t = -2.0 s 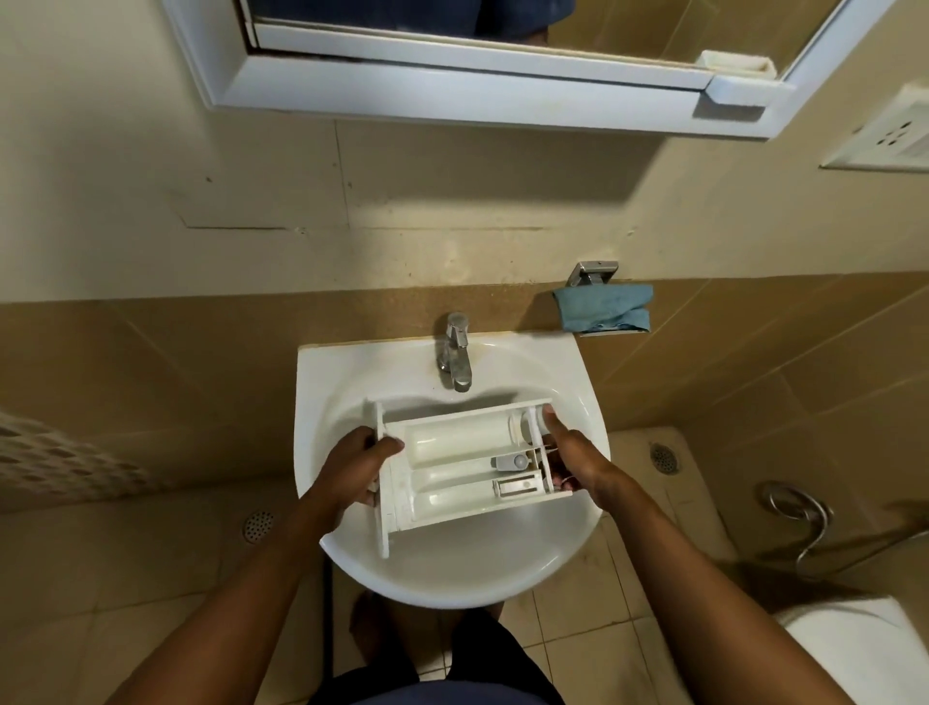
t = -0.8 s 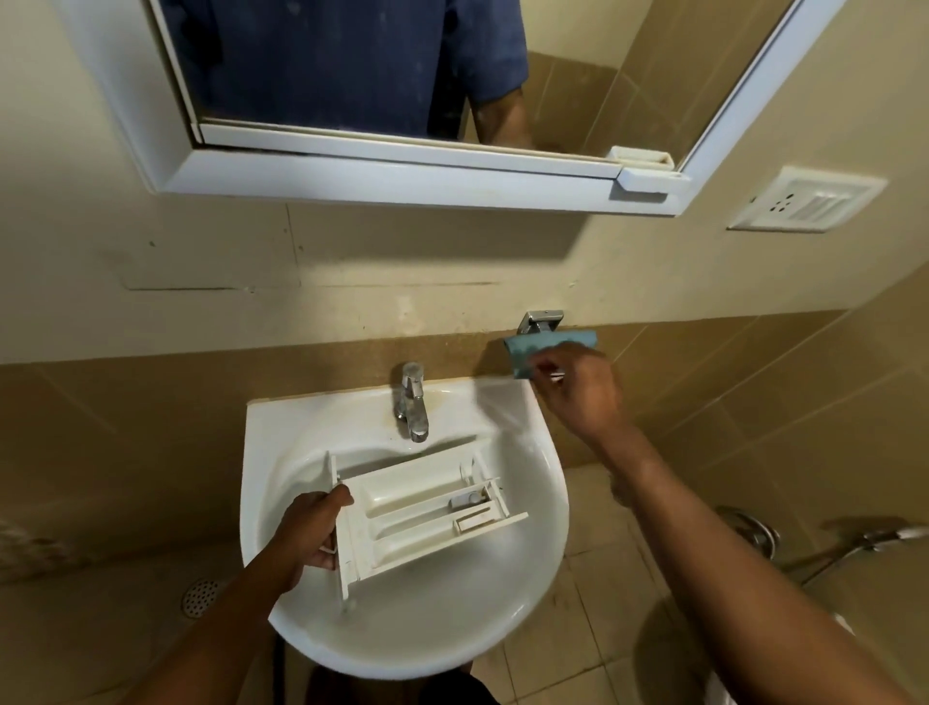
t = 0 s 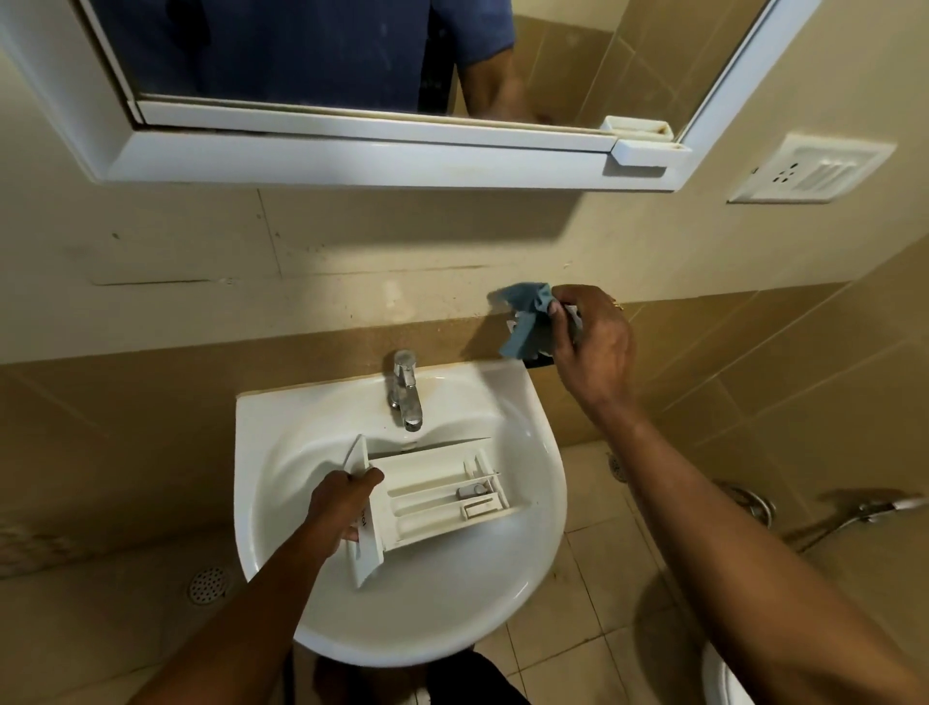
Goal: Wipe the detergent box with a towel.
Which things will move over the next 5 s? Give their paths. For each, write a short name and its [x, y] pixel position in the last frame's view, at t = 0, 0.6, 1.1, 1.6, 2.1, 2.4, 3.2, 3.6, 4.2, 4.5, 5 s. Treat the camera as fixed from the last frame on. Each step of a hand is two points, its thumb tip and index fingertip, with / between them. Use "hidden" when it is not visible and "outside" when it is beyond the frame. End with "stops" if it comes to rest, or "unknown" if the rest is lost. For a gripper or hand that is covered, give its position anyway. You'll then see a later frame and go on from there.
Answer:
white plastic detergent drawer: [431, 499] [393, 573] [393, 573] [393, 573] [393, 573] [393, 573] [393, 573] [393, 573] [393, 573] [430, 499] [431, 499]
small blue towel: [530, 320] [428, 436] [477, 436] [504, 505] [446, 587] [391, 494] [409, 515] [402, 549] [414, 513] [492, 467] [493, 469]
left hand: [377, 475]/[365, 491] [371, 398]/[376, 395] [456, 391]/[445, 367] [467, 461]/[475, 461] [401, 470]/[408, 468] [293, 462]/[285, 470] [345, 499]/[348, 418] [378, 490]/[387, 483] [399, 490]/[412, 499] [368, 457]/[357, 458] [378, 511]/[368, 518]
right hand: [561, 298]/[561, 295] [464, 389]/[456, 393] [497, 369]/[487, 369] [546, 487]/[536, 445] [489, 582]/[488, 566] [496, 477]/[501, 477] [415, 490]/[401, 489] [436, 494]/[406, 512] [433, 513]/[438, 476] [482, 450]/[497, 456] [491, 455]/[487, 449]

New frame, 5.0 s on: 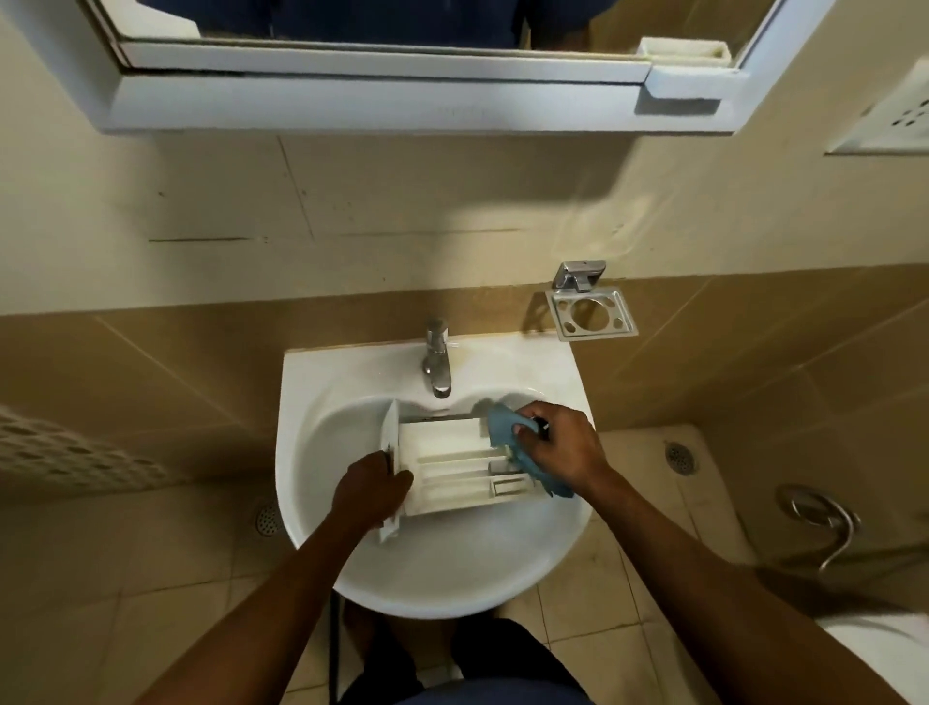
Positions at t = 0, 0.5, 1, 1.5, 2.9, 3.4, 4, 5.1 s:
small blue towel: [520, 443] [399, 431] [414, 441] [392, 438] [434, 508] [429, 538] [442, 499] [472, 488]
left hand: [404, 472]/[395, 478] [375, 467]/[377, 441] [378, 469]/[372, 441] [382, 459]/[372, 434] [393, 457]/[383, 433] [391, 455]/[380, 432] [387, 457]/[377, 433] [383, 457]/[373, 428]
right hand: [518, 429]/[515, 423] [415, 460]/[400, 438] [433, 460]/[419, 444] [388, 450]/[386, 423] [452, 524]/[440, 513] [409, 534]/[403, 519] [452, 500]/[451, 491] [463, 468]/[478, 467]

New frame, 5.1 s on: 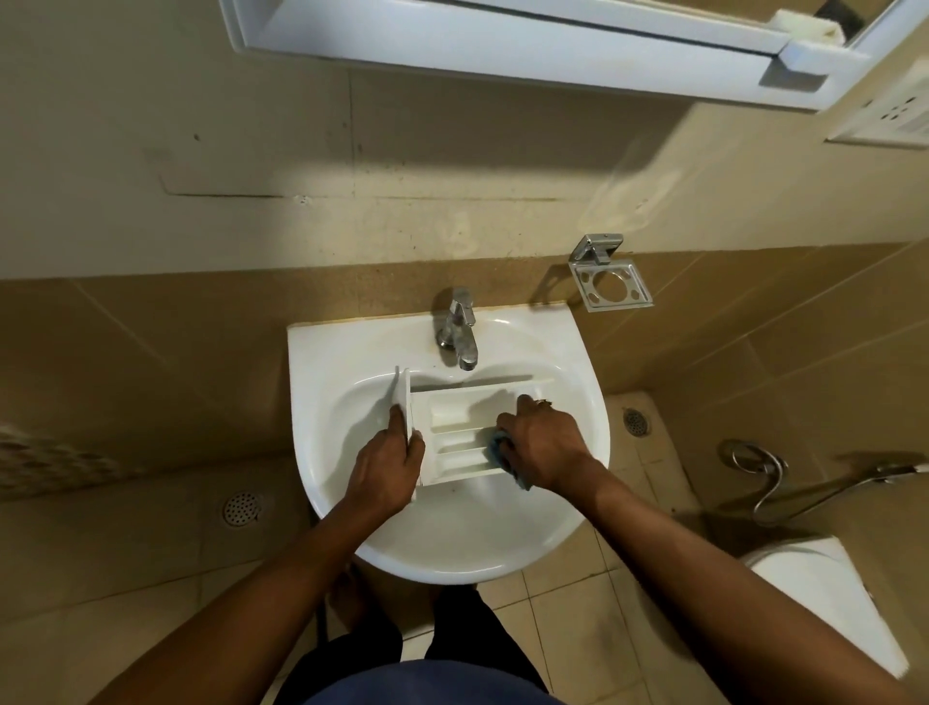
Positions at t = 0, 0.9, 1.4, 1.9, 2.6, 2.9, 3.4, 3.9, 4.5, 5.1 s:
small blue towel: [507, 455] [496, 451] [465, 442] [436, 438] [503, 430] [450, 454] [521, 444] [475, 479] [477, 421] [502, 413]
right hand: [498, 436]/[508, 435] [510, 459]/[506, 448] [493, 460]/[492, 449] [453, 451]/[453, 448] [522, 429]/[513, 415] [472, 459]/[460, 439] [532, 455]/[526, 438] [484, 482]/[473, 468] [487, 441]/[479, 416] [506, 404]/[510, 402]

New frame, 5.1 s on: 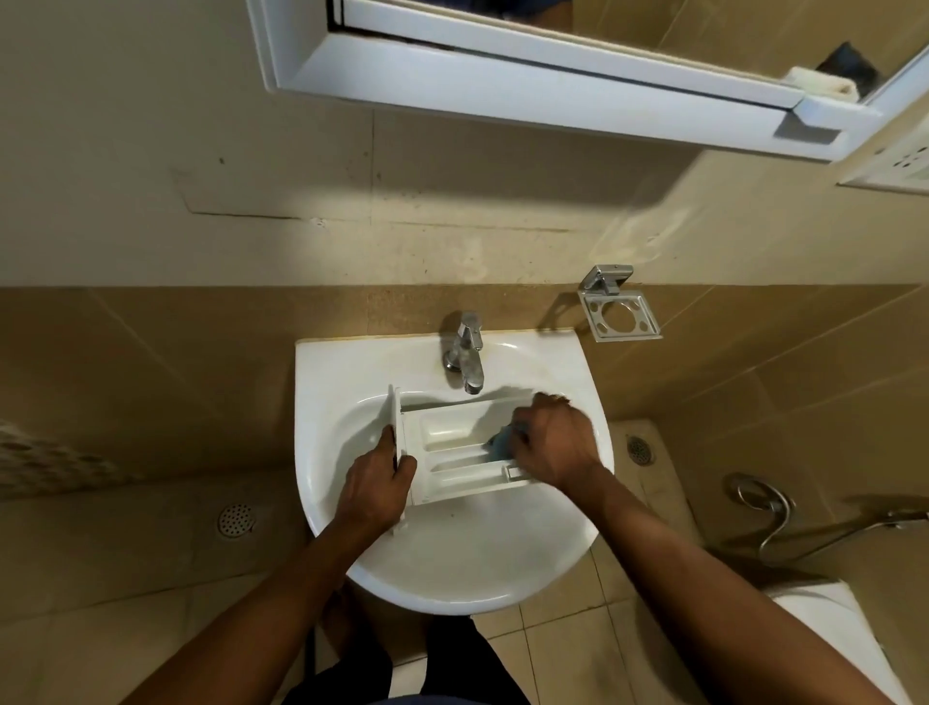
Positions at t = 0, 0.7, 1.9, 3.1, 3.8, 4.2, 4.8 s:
small blue towel: [505, 440] [431, 426] [422, 430] [410, 419] [514, 430] [484, 436] [464, 428]
right hand: [510, 431]/[514, 429] [446, 444]/[439, 439] [413, 452]/[422, 444] [431, 439]/[424, 416] [517, 432]/[523, 428] [500, 427]/[499, 423] [473, 444]/[465, 442]

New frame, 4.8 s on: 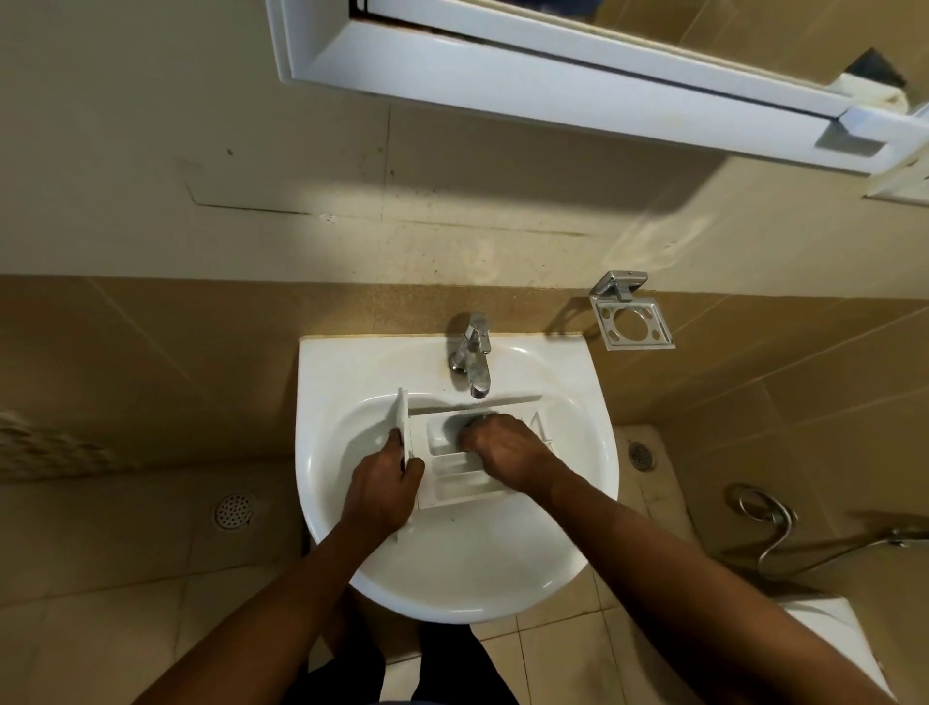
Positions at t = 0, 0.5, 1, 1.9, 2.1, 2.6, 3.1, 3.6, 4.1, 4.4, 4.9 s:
white plastic detergent drawer: [472, 455] [477, 455] [478, 449] [469, 449] [473, 451] [472, 454] [475, 455] [491, 472] [479, 485] [462, 473] [462, 477]
small blue towel: [467, 432] [474, 435] [413, 423] [420, 488] [506, 498] [536, 416] [537, 394] [446, 447] [517, 467] [511, 468] [500, 491]
left hand: [412, 453]/[403, 431] [414, 453]/[404, 431] [404, 444]/[399, 421] [397, 444]/[399, 426] [406, 446]/[402, 428] [403, 446]/[402, 426] [406, 450]/[404, 424] [415, 472]/[402, 426] [421, 502]/[410, 442] [433, 507]/[414, 471] [403, 446]/[414, 471]
right hand: [477, 449]/[468, 446] [484, 441]/[467, 432] [422, 437]/[408, 407] [453, 519]/[444, 523] [545, 490]/[543, 497] [555, 407]/[550, 398] [572, 388]/[551, 382] [464, 462]/[436, 450] [505, 455]/[512, 424] [508, 466]/[516, 459] [489, 490]/[502, 479]

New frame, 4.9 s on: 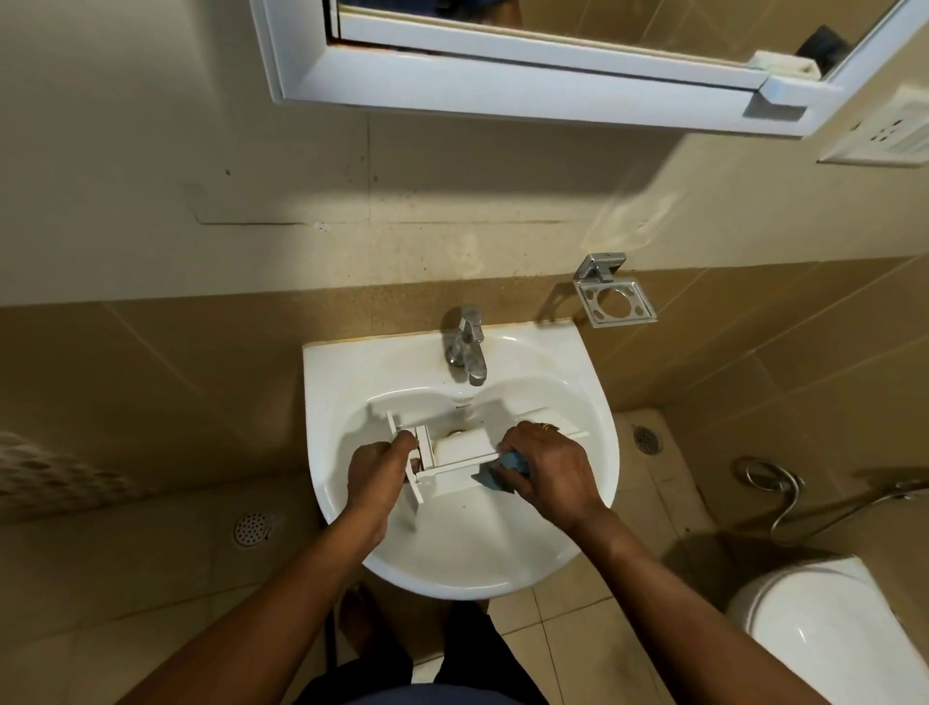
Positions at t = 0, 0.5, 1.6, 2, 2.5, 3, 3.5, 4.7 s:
white plastic detergent drawer: [467, 458] [475, 453] [441, 479] [449, 512] [487, 507] [478, 470] [463, 463] [456, 459]
small blue towel: [504, 468] [431, 413] [454, 460] [452, 484] [502, 460] [470, 435] [443, 449] [460, 485]
left hand: [409, 434]/[421, 458] [396, 410]/[408, 458] [402, 462]/[401, 476] [405, 440]/[408, 474] [433, 443]/[431, 463] [411, 425]/[419, 431] [399, 424]/[403, 429] [391, 421]/[395, 430]
right hand: [493, 468]/[505, 457] [438, 439]/[435, 432] [442, 460]/[439, 454] [430, 526]/[439, 483] [511, 446]/[500, 437] [471, 455]/[461, 425] [447, 463]/[442, 458] [471, 510]/[459, 489]

